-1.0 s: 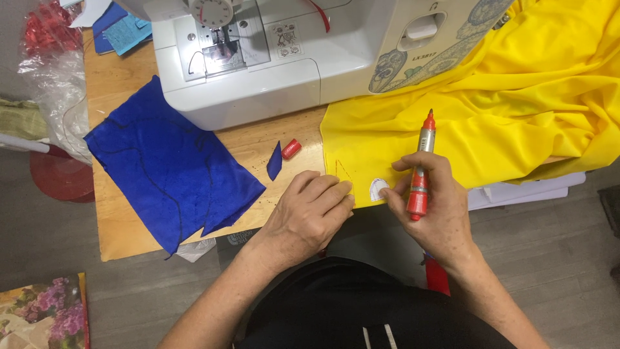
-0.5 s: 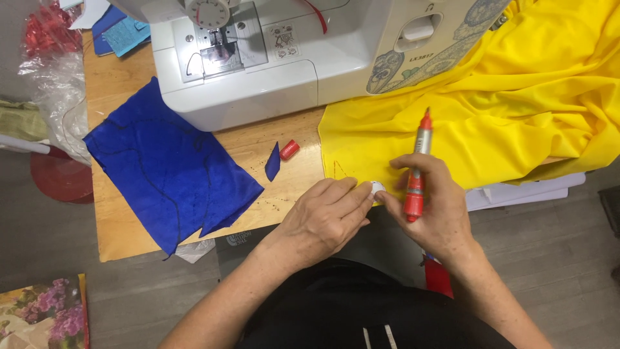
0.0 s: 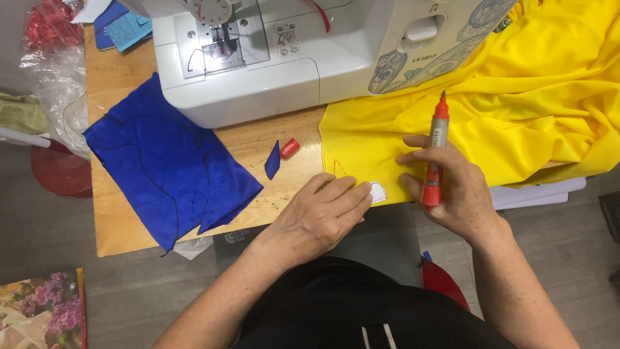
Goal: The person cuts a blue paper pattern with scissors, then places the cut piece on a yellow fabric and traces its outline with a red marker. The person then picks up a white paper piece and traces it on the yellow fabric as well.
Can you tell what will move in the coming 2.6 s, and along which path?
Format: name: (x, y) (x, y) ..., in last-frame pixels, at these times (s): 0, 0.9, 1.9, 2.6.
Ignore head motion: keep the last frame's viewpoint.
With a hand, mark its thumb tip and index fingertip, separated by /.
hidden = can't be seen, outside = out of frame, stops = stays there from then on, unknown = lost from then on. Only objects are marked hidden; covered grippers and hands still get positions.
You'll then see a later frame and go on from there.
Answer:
red marker: (437, 151) (428, 161) (453, 162) (418, 144)
yellow fabric: (506, 118) (506, 118) (506, 118) (510, 103)
left hand: (364, 216)/(368, 201) (368, 208)/(374, 203) (366, 204)/(369, 198) (367, 208)/(370, 188)
right hand: (402, 177)/(412, 155) (393, 194)/(405, 162) (423, 168)/(426, 152) (412, 169)/(401, 150)

